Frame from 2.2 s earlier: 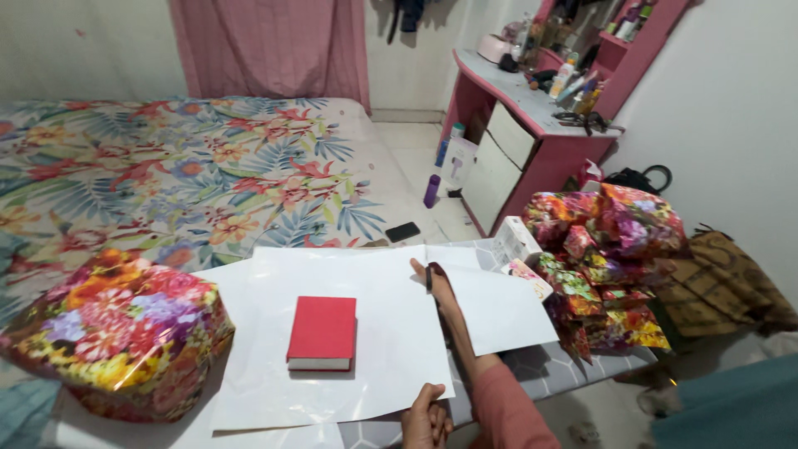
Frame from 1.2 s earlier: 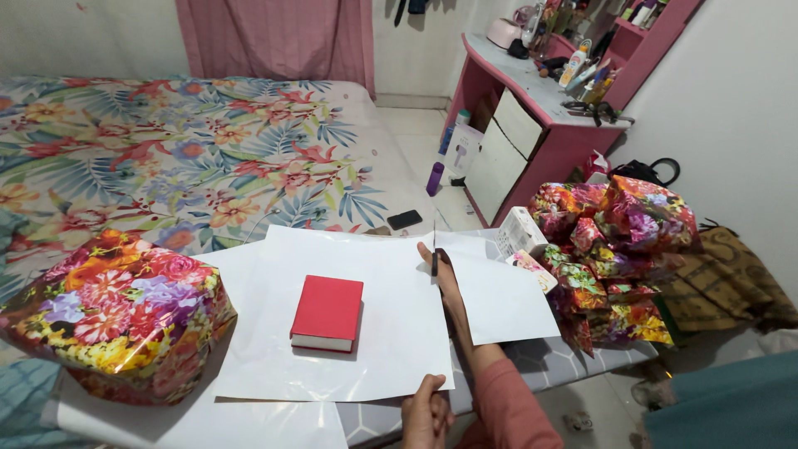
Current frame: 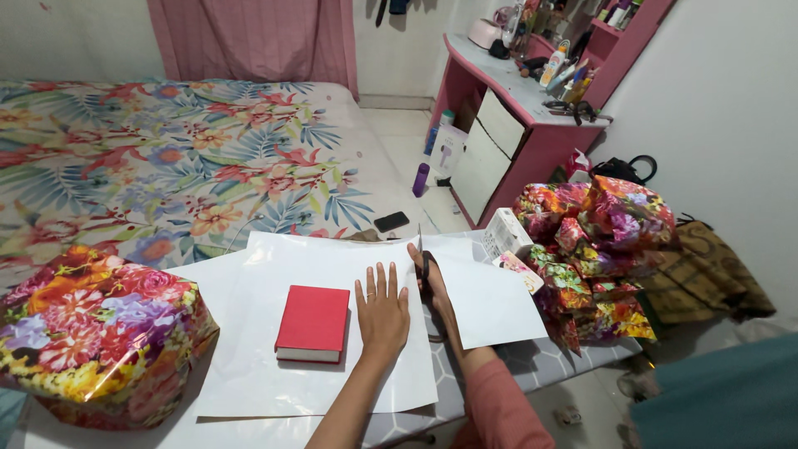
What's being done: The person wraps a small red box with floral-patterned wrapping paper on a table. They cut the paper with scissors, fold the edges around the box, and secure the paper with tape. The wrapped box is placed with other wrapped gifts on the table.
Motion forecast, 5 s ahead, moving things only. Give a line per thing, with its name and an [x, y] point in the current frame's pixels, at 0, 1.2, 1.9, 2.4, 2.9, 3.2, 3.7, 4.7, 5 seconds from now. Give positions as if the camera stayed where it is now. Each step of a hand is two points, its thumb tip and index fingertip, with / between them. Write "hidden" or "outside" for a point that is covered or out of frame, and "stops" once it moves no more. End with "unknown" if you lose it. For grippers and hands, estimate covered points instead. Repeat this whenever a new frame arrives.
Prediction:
black and red scissors: [424, 264] [433, 279] [432, 284] [435, 278] [438, 282] [419, 282] [438, 300] [435, 317] [439, 331]
small red box: [313, 322] [313, 322] [313, 322] [313, 322] [313, 322] [313, 322] [312, 322] [327, 332] [324, 333]
left hand: [405, 291]/[391, 263] [403, 240]/[403, 224] [419, 261]/[414, 249] [420, 257]/[415, 255] [410, 242]/[407, 230] [401, 218]/[393, 205] [345, 344]/[312, 279] [358, 353]/[323, 297] [353, 356]/[318, 299]
right hand: [411, 247]/[414, 266] [413, 271]/[420, 289] [416, 279]/[419, 300] [424, 263]/[417, 282] [422, 267]/[420, 285] [396, 287]/[428, 280] [413, 315]/[439, 314] [423, 326]/[437, 324] [415, 330]/[431, 327]

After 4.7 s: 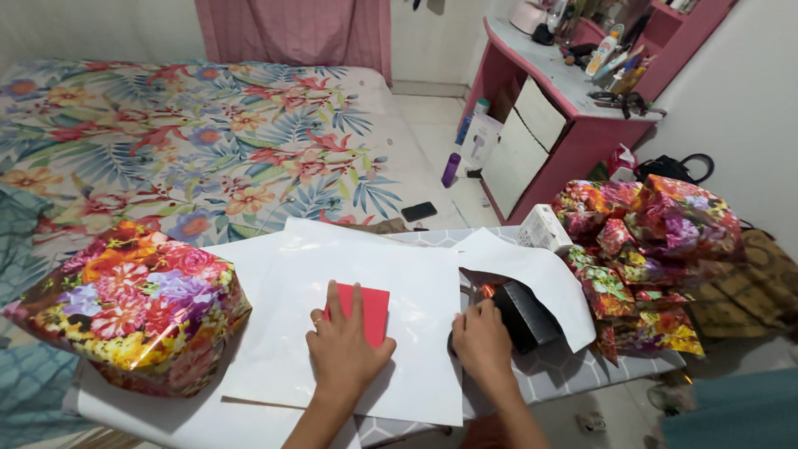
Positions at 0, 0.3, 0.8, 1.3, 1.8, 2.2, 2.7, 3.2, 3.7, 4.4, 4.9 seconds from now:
floral wrapping paper sheet: [357, 319] [352, 320] [348, 323] [336, 318] [357, 316] [359, 319] [354, 318] [356, 315] [337, 307] [335, 300] [326, 296]
small red box: [357, 319] [353, 320] [359, 332] [362, 328] [364, 327] [368, 326] [376, 330] [374, 323] stops
left hand: [385, 343]/[353, 285] [380, 344]/[348, 287] [388, 342]/[343, 301] [385, 375]/[379, 299] [388, 364]/[396, 297] [393, 363]/[394, 295] [397, 367]/[394, 297] [437, 272]/[417, 259] [370, 210]/[366, 224] [384, 208]/[384, 205] [389, 232]/[392, 224]
right hand: [449, 321]/[464, 320] [442, 324]/[458, 322] [417, 303]/[427, 321] [399, 295]/[405, 297] [430, 261]/[436, 240] [439, 336]/[442, 293] [402, 342]/[412, 286] [378, 349]/[389, 321] [379, 345]/[407, 280] [376, 299]/[383, 282] [362, 316]/[374, 281]

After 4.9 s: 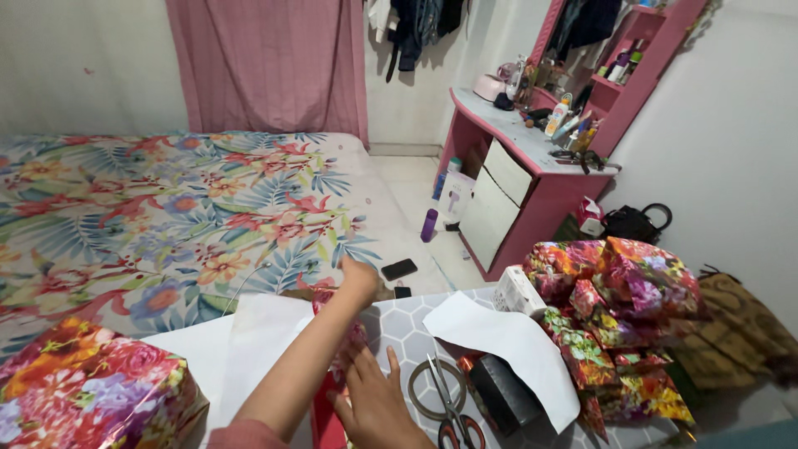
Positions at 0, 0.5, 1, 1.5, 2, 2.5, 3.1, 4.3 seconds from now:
floral wrapping paper sheet: [297, 374] [304, 378] [333, 382] [320, 389] [346, 394] [351, 395] [365, 380] [367, 391]
small red box: [337, 409] [337, 409] [337, 409] [342, 413] [333, 418] [350, 417] [355, 417] [358, 416]
left hand: [366, 296]/[369, 287] [350, 292]/[344, 294] [355, 398]/[328, 353] [347, 444]/[305, 386] [288, 445]/[266, 412] outside/[352, 445] [360, 428]/[347, 387] outside/[342, 430]
right hand: [334, 400]/[347, 357] [334, 402]/[341, 352] [385, 283]/[380, 280] [354, 415]/[344, 343] outside/[323, 375] [354, 448]/[351, 362] [361, 305]/[364, 297] outside/[357, 372]

